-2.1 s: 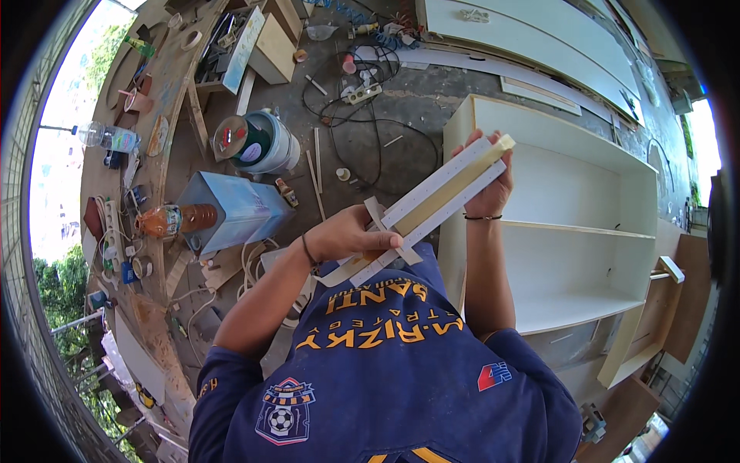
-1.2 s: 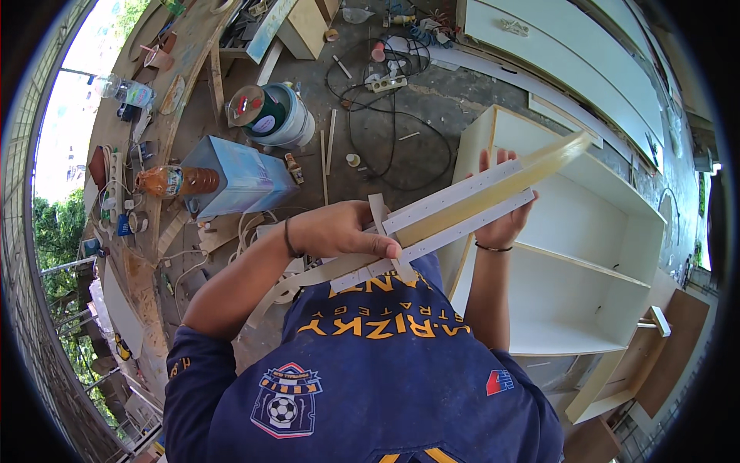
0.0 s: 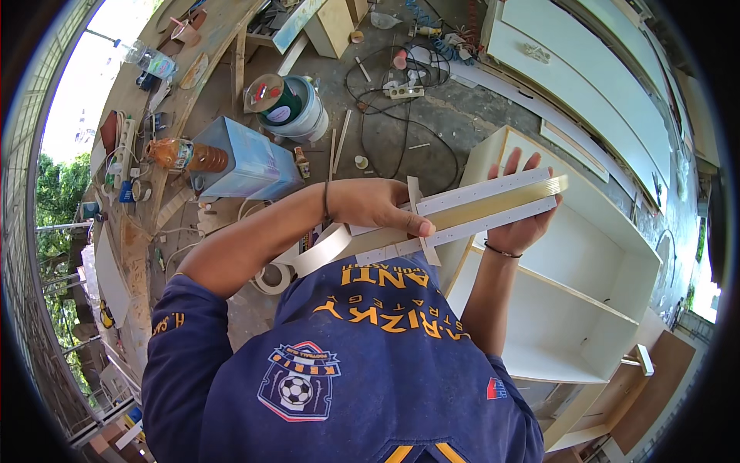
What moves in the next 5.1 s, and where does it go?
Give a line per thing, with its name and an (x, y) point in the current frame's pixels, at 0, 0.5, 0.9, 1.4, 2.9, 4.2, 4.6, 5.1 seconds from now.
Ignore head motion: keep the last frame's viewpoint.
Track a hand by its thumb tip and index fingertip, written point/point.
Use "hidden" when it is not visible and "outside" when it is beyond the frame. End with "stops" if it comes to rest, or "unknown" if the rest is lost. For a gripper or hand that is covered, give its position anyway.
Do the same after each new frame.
white wooden glue-spreading jig: (456, 220) (491, 204) (506, 202) (502, 208) (447, 238) (441, 220) (440, 233) (431, 220)
long cream edge banding strip: (486, 207) (494, 202) (511, 200) (521, 201) (494, 223) (470, 211) (478, 222) (473, 205)
left hand: (430, 235)/(423, 223) (378, 213)/(367, 214) (294, 249)/(273, 227) (462, 224)/(455, 207) (412, 258)/(412, 231) (402, 238)/(399, 224) (400, 250)/(404, 227) (398, 241)/(402, 218)
right hand: (563, 204)/(548, 167) (594, 192)/(578, 161) (601, 187)/(588, 156) (602, 190)/(594, 164) (633, 212)/(629, 191) (552, 212)/(534, 173) (581, 215)/(576, 191) (597, 209)/(587, 171)

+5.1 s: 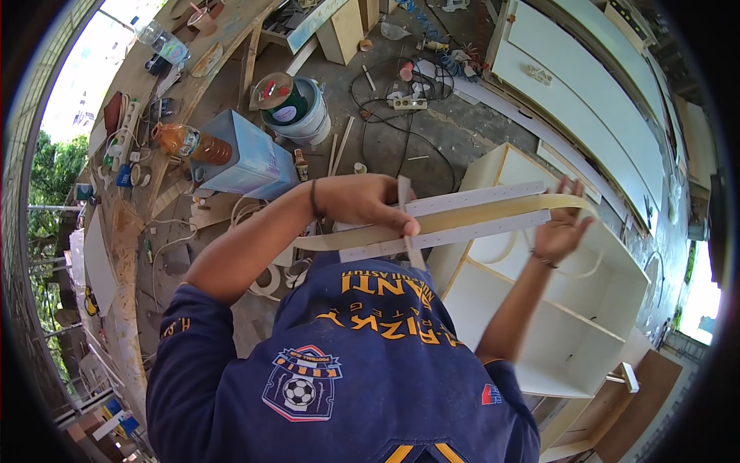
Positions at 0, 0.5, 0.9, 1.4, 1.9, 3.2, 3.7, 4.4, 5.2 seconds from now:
white wooden glue-spreading jig: (444, 222) (445, 228) (445, 211) (456, 239) (474, 206) (475, 220) (442, 219) (505, 216) (522, 216)
long cream edge banding strip: (480, 213) (493, 219) (483, 201) (506, 238) (503, 195) (510, 214) (487, 210) (506, 215) (542, 215)
left hand: (414, 239)/(414, 220) (415, 240)/(412, 223) (416, 226)/(411, 210) (416, 265)/(416, 237) (452, 220)/(442, 208) (452, 234)/(443, 216) (413, 234)/(413, 217) (419, 229)/(406, 204) (484, 230)/(485, 209)
right hand: (594, 224)/(586, 188) (616, 223)/(614, 206) (586, 212)/(570, 177) (626, 231)/(621, 213) (580, 204)/(566, 166) (598, 211)/(589, 190) (632, 224)/(619, 189) (609, 208)/(599, 191) (632, 225)/(620, 201)

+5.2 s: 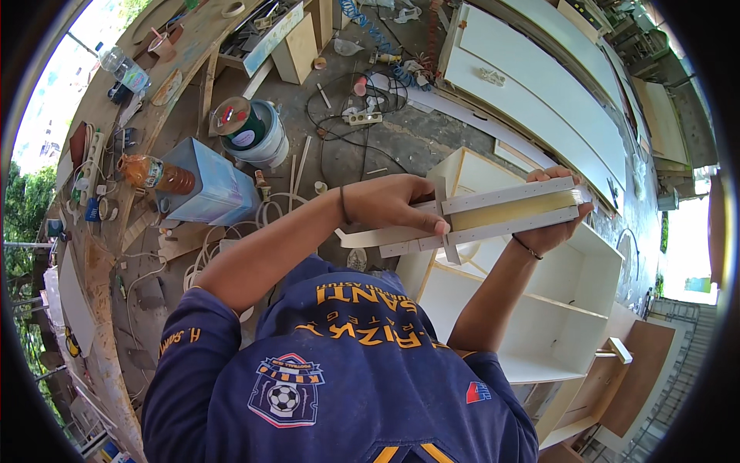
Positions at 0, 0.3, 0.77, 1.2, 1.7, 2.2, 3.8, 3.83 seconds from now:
white wooden glue-spreading jig: (480, 216) (479, 231) (403, 237) (438, 222) (366, 219) (403, 228) (458, 201) (456, 200)
long cream edge banding strip: (499, 213) (501, 226) (459, 229) (471, 214) (428, 200) (440, 219) (412, 218) (410, 218)
left hand: (444, 235)/(444, 215) (457, 242)/(447, 224) (373, 246)/(373, 226) (413, 234)/(404, 219) (312, 234)/(317, 220) (361, 236)/(359, 229) (312, 290)/(308, 257) (310, 290)/(306, 260)
right hand: (592, 209)/(576, 189) (582, 218)/(577, 198) (602, 222)/(593, 194) (556, 209)/(547, 185) (553, 201)/(534, 178) (540, 208)/(533, 193) (514, 190)/(497, 167) (515, 191)/(498, 168)

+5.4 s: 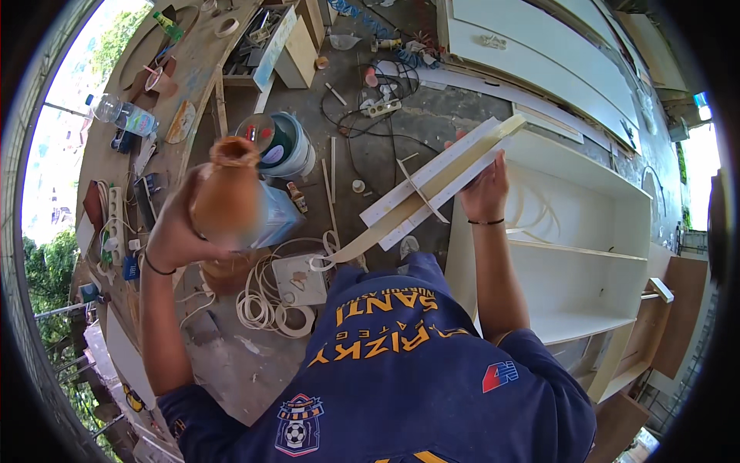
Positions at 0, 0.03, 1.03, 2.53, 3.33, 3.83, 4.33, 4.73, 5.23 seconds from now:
white wooden glue-spreading jig: (435, 184) (433, 184) (437, 184) (426, 181) (425, 185) (422, 183) (418, 181) (420, 177) (407, 177)
long cream edge banding strip: (442, 179) (441, 179) (451, 168) (443, 168) (437, 173) (438, 169) (431, 168) (433, 167) (423, 165)
plastic bottle of amber glue: (229, 199) (238, 204) (363, 224) (355, 228) (333, 227) (340, 209) (323, 213) (281, 224) (244, 229)
left hand: (229, 240)/(211, 174) (241, 250)/(230, 176) (333, 264)/(340, 184) (327, 268)/(343, 181) (301, 274)/(313, 182) (310, 261)/(319, 145) (302, 269)/(296, 151) (287, 273)/(255, 164) (266, 280)/(210, 171)
right hand: (506, 153)/(481, 132) (503, 152)/(477, 132) (489, 157)/(462, 142) (490, 154)/(460, 138) (490, 156)/(461, 139) (490, 155)/(459, 137) (485, 153)/(456, 135) (489, 151)/(461, 132) (478, 152)/(450, 133)

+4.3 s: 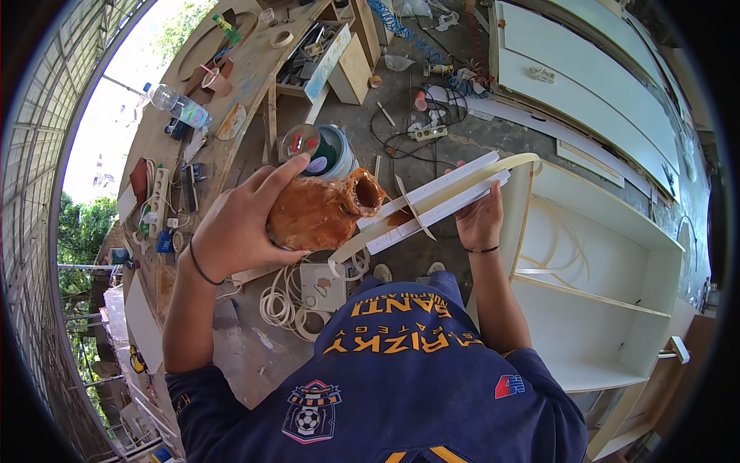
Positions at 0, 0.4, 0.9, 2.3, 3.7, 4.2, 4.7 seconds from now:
white wooden glue-spreading jig: (432, 203) (435, 199) (424, 198) (457, 204) (513, 245) (518, 257) (524, 266)
long cream edge banding strip: (446, 192) (449, 191) (440, 188) (470, 198) (536, 234) (545, 245) (560, 249)
plastic bottle of amber glue: (321, 212) (269, 219) (226, 221) (231, 202) (237, 202) stops
left hand: (297, 256)/(305, 158) (285, 257)/(271, 163) (267, 259)/(237, 163) (245, 200)/(223, 200) (488, 270)/(477, 246) (494, 277)/(489, 249) (502, 289)/(498, 256)
right hand: (500, 182)/(476, 163) (503, 180)/(480, 160) (493, 181)/(470, 160) (532, 193)/(511, 166) (588, 220)/(579, 200) (641, 228)/(621, 198) (660, 231)/(655, 211)

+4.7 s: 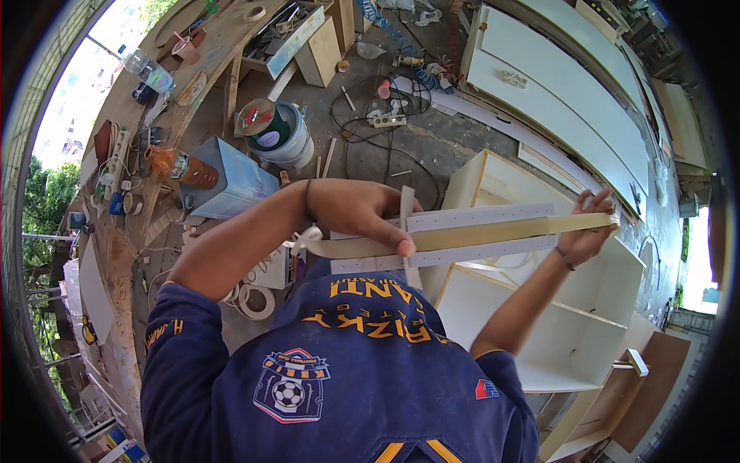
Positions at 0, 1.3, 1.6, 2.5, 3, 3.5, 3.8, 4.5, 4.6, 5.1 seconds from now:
white wooden glue-spreading jig: (444, 240) (399, 240) (438, 227) (443, 222) (479, 221) (476, 217) (478, 220) (408, 225) (430, 221) (368, 226)
long cream edge banding strip: (495, 233) (477, 230) (476, 220) (471, 216) (480, 223) (499, 210) (504, 212) (458, 215) stops
left hand: (412, 258)/(419, 230) (347, 258)/(370, 225) (370, 245)/(382, 217) (413, 240)/(417, 220) (365, 233)/(362, 192) (427, 233)/(424, 211) (454, 232)/(449, 218) (373, 243)/(381, 220) (398, 238)/(402, 215) (309, 243)/(325, 216)
right hand: (617, 234)/(613, 212) (599, 238)/(590, 212) (525, 229)/(516, 197) (567, 213)/(554, 175) (583, 205)/(574, 185) (587, 198)/(576, 172) (585, 203)/(573, 175) (580, 216)/(564, 180) (560, 214)/(546, 177) (606, 223)/(600, 203)

